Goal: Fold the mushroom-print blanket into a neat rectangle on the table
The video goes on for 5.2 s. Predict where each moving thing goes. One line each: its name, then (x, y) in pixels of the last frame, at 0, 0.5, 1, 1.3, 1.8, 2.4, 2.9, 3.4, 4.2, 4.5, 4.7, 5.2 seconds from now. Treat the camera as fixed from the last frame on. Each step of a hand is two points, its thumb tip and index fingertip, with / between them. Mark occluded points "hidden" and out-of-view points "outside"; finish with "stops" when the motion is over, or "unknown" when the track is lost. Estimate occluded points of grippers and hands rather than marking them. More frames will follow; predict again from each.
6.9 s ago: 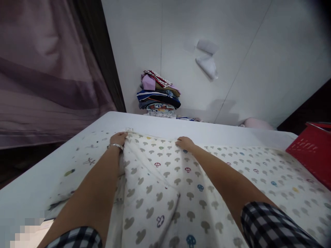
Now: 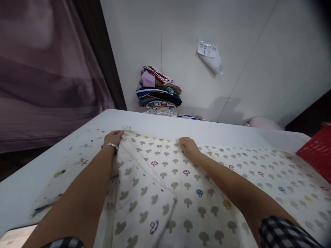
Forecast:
white mushroom-print blanket: (213, 198) (207, 197) (200, 196) (194, 205) (200, 205) (201, 204) (203, 203) (204, 207) (169, 207) (163, 210) (170, 203) (170, 206)
left hand: (124, 133)/(122, 133) (124, 133)/(124, 133) (130, 129)/(130, 130) (128, 129)/(129, 129) (121, 132)/(121, 128) (126, 127)/(127, 128) (125, 126)/(128, 125) (169, 242)/(164, 217) outside outside outside outside/(52, 233)
right hand: (180, 144)/(177, 142) (172, 139)/(171, 141) (141, 137)/(139, 130) (128, 132)/(125, 125) (124, 132)/(121, 125) (131, 128)/(131, 131) (134, 123)/(131, 121) (137, 124)/(133, 124) (125, 130)/(122, 128) unknown

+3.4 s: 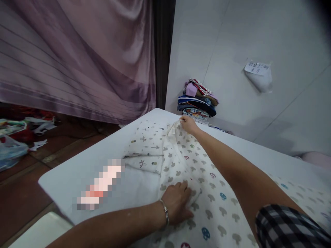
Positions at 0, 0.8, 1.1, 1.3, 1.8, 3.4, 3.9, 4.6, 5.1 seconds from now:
white mushroom-print blanket: (228, 202) (195, 191) (193, 188) (196, 188) (195, 191) (195, 194) (193, 190) (197, 192) (194, 195)
left hand: (192, 213)/(190, 196) (115, 201)/(109, 188) (116, 198)/(111, 182) (114, 190)/(111, 177) (127, 179)/(128, 170) (135, 162)/(135, 171) (125, 162)/(125, 167) (132, 156)/(131, 163) (134, 155)/(135, 162)
right hand: (182, 122)/(179, 122) (170, 125)/(168, 123) unknown

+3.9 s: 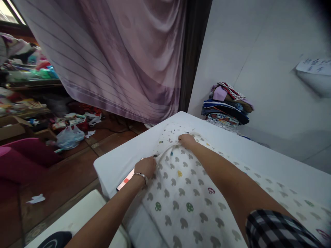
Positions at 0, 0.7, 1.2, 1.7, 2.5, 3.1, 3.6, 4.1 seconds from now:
white mushroom-print blanket: (221, 205) (227, 209) (223, 211) (223, 205) (222, 205) (222, 204) (226, 213) (248, 222)
left hand: (154, 159)/(153, 164) (160, 155)/(158, 161) (162, 155)/(162, 161) (160, 157)/(160, 159) (159, 158)/(159, 160) (174, 141)/(173, 143) (175, 142)/(174, 144) unknown
right hand: (181, 141)/(179, 141) (178, 148)/(176, 150) (174, 147)/(173, 150) (180, 142)/(178, 142) (180, 143)/(181, 144) (180, 142)/(180, 144) (195, 149)/(194, 144) (222, 162)/(218, 155)

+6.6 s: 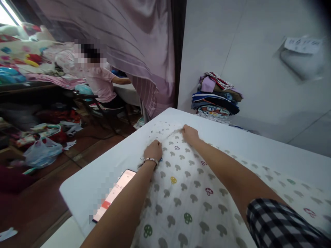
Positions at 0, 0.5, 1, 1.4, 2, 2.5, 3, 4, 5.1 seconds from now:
white mushroom-print blanket: (222, 208) (222, 213) outside (272, 246) (261, 235) (260, 230) (251, 222) (233, 212) (261, 228)
right hand: (185, 131)/(183, 130) (176, 136)/(176, 133) (230, 183)/(228, 169) (260, 187)/(261, 176) (222, 161)/(222, 153) (223, 156)/(223, 148) (210, 152)/(212, 144) (206, 139)/(205, 138) (278, 179)/(280, 171)

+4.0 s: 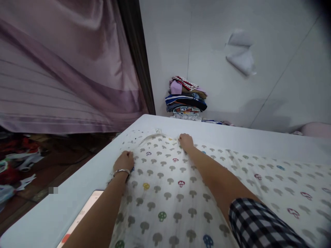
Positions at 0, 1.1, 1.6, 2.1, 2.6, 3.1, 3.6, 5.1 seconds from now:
white mushroom-print blanket: (209, 200) (233, 206) (235, 201) (258, 231) (259, 243) (255, 238) outside outside
right hand: (179, 139)/(180, 139) (238, 159)/(239, 152) (240, 171)/(239, 159) outside/(243, 220) outside outside outside outside

